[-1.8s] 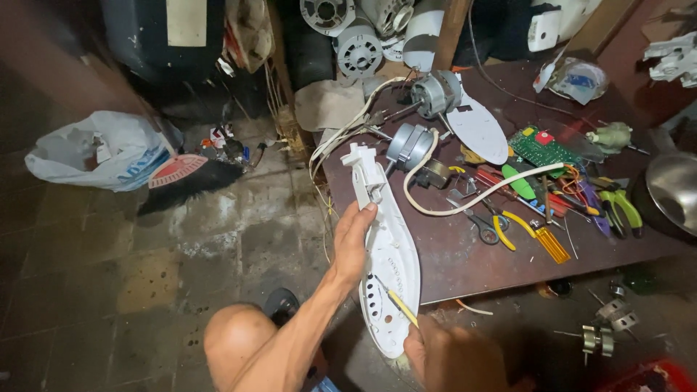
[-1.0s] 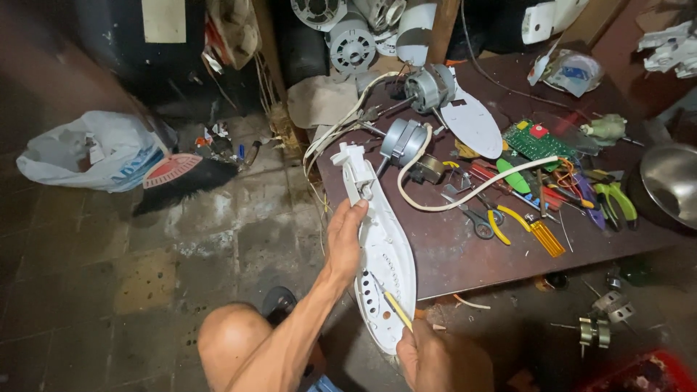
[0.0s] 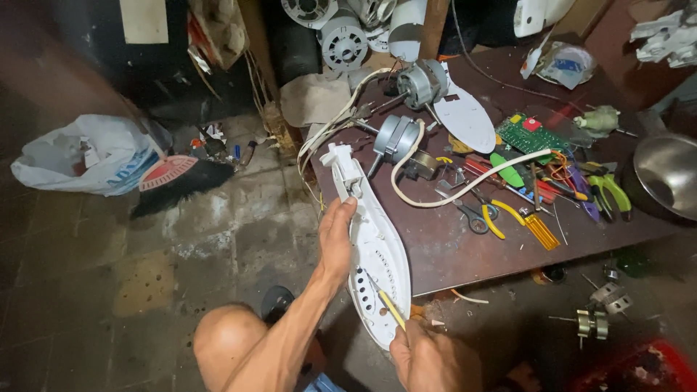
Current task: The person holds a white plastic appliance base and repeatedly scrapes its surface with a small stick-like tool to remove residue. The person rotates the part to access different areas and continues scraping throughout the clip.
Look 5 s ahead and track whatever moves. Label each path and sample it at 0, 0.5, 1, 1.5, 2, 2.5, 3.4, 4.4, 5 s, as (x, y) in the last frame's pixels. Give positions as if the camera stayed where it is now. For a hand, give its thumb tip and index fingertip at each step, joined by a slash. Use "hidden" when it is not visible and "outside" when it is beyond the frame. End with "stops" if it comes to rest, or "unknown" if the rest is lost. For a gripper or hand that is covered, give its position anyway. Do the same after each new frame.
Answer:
white plastic appliance base: (375, 248) (375, 243) (373, 247) (361, 244) (339, 240) (383, 302) (356, 244) stops
yellow utility knife: (392, 308) (398, 318) (487, 287) (530, 234) (525, 166) (499, 173) (438, 317) (436, 309) (435, 310)
left hand: (350, 203)/(339, 199) (352, 199)/(361, 188) (318, 209)/(370, 200) (279, 253)/(300, 203) (266, 292)/(310, 310) (356, 361)/(391, 309) (334, 244)/(364, 241) (341, 248)/(365, 263) (336, 241)/(367, 246)
right hand: (401, 335)/(415, 344) (406, 349)/(409, 329) (488, 323)/(474, 315) (491, 256)/(487, 252) (485, 196)/(482, 192) (470, 208)/(472, 201) (444, 333)/(443, 342) (437, 320)/(438, 330) (439, 318)/(438, 337)

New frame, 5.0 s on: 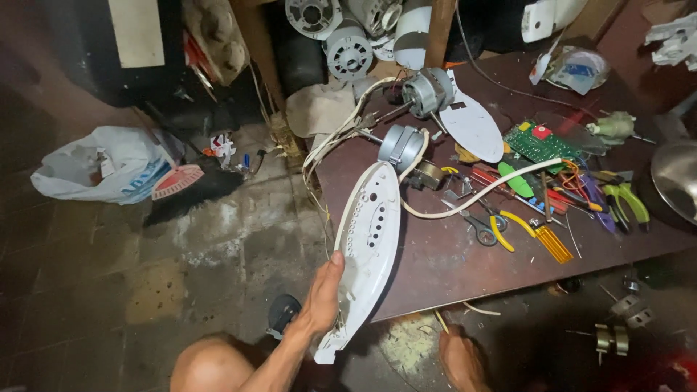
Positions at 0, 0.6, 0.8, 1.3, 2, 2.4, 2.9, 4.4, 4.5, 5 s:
left hand: (337, 254)/(369, 258) (338, 252)/(370, 250) (336, 251)/(355, 254) (339, 252)/(358, 251) (341, 253)/(367, 250) (341, 255)/(373, 258) (342, 255)/(372, 252) (344, 256)/(374, 263) stops
right hand: (447, 331)/(446, 350) (444, 330)/(448, 342) (444, 331)/(448, 336) (443, 334)/(447, 338) (442, 333)/(446, 338) (443, 332)/(447, 338) (443, 333)/(448, 340) (443, 333)/(445, 348) stops

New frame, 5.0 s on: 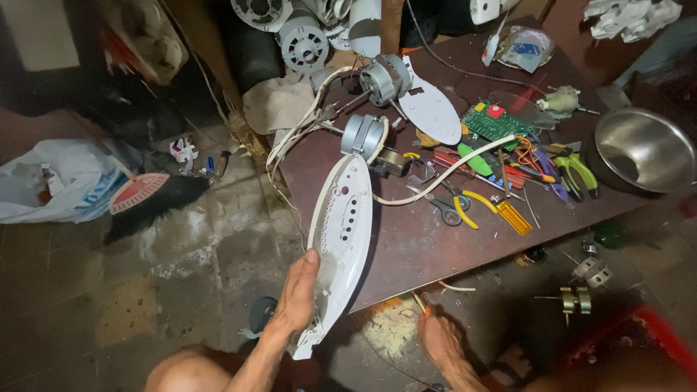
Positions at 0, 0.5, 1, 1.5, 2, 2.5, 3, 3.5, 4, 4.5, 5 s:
yellow utility knife: (419, 304) (419, 305) (419, 304) (417, 303) (418, 303) (417, 304) (417, 304) (427, 319) (409, 300) (376, 271) (373, 269)
left hand: (312, 254)/(345, 260) (312, 255)/(345, 256) (311, 255)/(345, 255) (311, 254)/(343, 253) (311, 256)/(345, 259) (311, 252)/(346, 250) (310, 251)/(344, 249) (309, 250)/(318, 274) (303, 246)/(339, 243) (306, 246)/(307, 279) (307, 246)/(306, 276)
right hand: (421, 316)/(425, 329) (420, 317)/(424, 327) (420, 318)/(424, 327) (419, 316)/(422, 323) (424, 314)/(424, 322) (420, 317)/(424, 320) (426, 314)/(424, 318) (438, 339)/(436, 332) (426, 323)/(424, 312) (385, 293)/(388, 281) (382, 292)/(383, 284)

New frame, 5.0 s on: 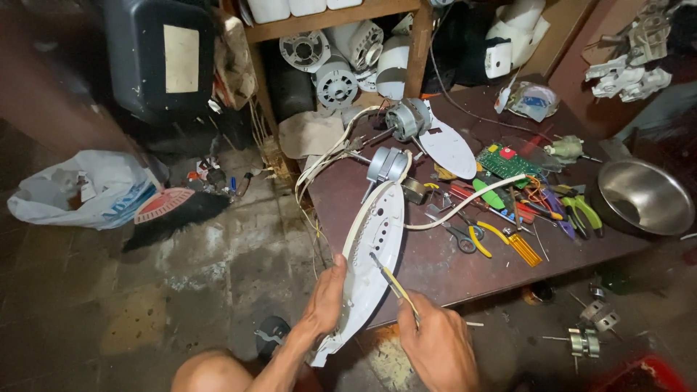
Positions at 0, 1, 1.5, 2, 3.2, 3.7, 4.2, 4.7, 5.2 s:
white plastic appliance base: (369, 268) (370, 270) (374, 270) (377, 267) (380, 270) (384, 272) (384, 270) stops
yellow utility knife: (395, 284) (395, 283) (395, 282) (398, 283) (400, 284) (402, 283) (405, 284) (460, 297) (443, 317)
left hand: (337, 258)/(332, 287) (343, 267)/(340, 292) (346, 268)/(345, 293) (347, 268)/(341, 293) (351, 268)/(343, 292) (355, 268)/(348, 295) (357, 265)/(346, 291) (350, 250)/(372, 257) (348, 252)/(344, 249)
right hand: (404, 305)/(403, 299) (406, 308)/(413, 308) (406, 313)/(413, 307) (409, 310)/(420, 316) (412, 307)/(424, 319) (408, 308)/(423, 317) (421, 308)/(434, 319) (471, 321)/(470, 313) (460, 337)/(454, 319)

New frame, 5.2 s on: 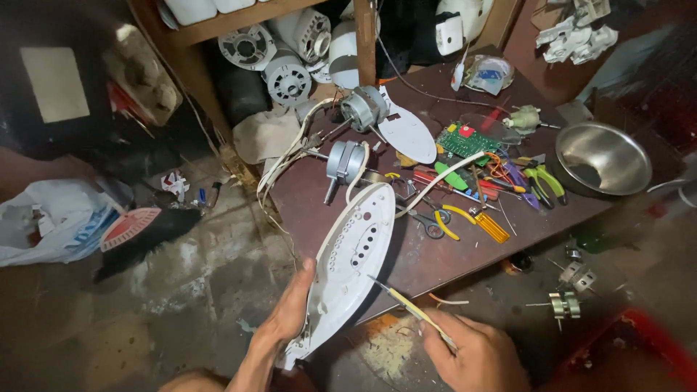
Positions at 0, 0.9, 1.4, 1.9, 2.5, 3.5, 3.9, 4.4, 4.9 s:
white plastic appliance base: (345, 269) (352, 276) (361, 278) (359, 276) (358, 275) (325, 265) stops
yellow utility knife: (414, 310) (398, 303) (393, 300) (386, 290) (384, 288) (475, 355) (420, 326) (412, 322) (412, 321)
left hand: (307, 260)/(310, 254) (316, 269)/(304, 292) (329, 275)/(319, 301) (328, 277)/(327, 304) (327, 277)/(324, 303) (290, 254)/(327, 259) (294, 253)/(316, 247) stops
right hand: (432, 329)/(425, 311) (414, 324)/(415, 313) (408, 323)/(420, 325) (404, 313)/(417, 326) (404, 311)/(418, 327) outside/(485, 381) (421, 339)/(426, 349) (413, 333)/(418, 339) (415, 332)/(419, 345)

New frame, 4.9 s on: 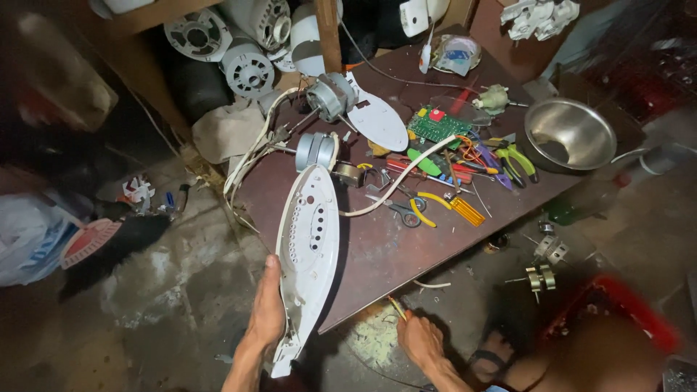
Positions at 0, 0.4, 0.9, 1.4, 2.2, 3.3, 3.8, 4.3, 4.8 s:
left hand: (271, 257)/(290, 245) (271, 257)/(297, 245) (273, 259)/(301, 249) (275, 259)/(305, 253) (275, 259)/(297, 250) (275, 259)/(298, 250) (274, 259)/(309, 254) stops

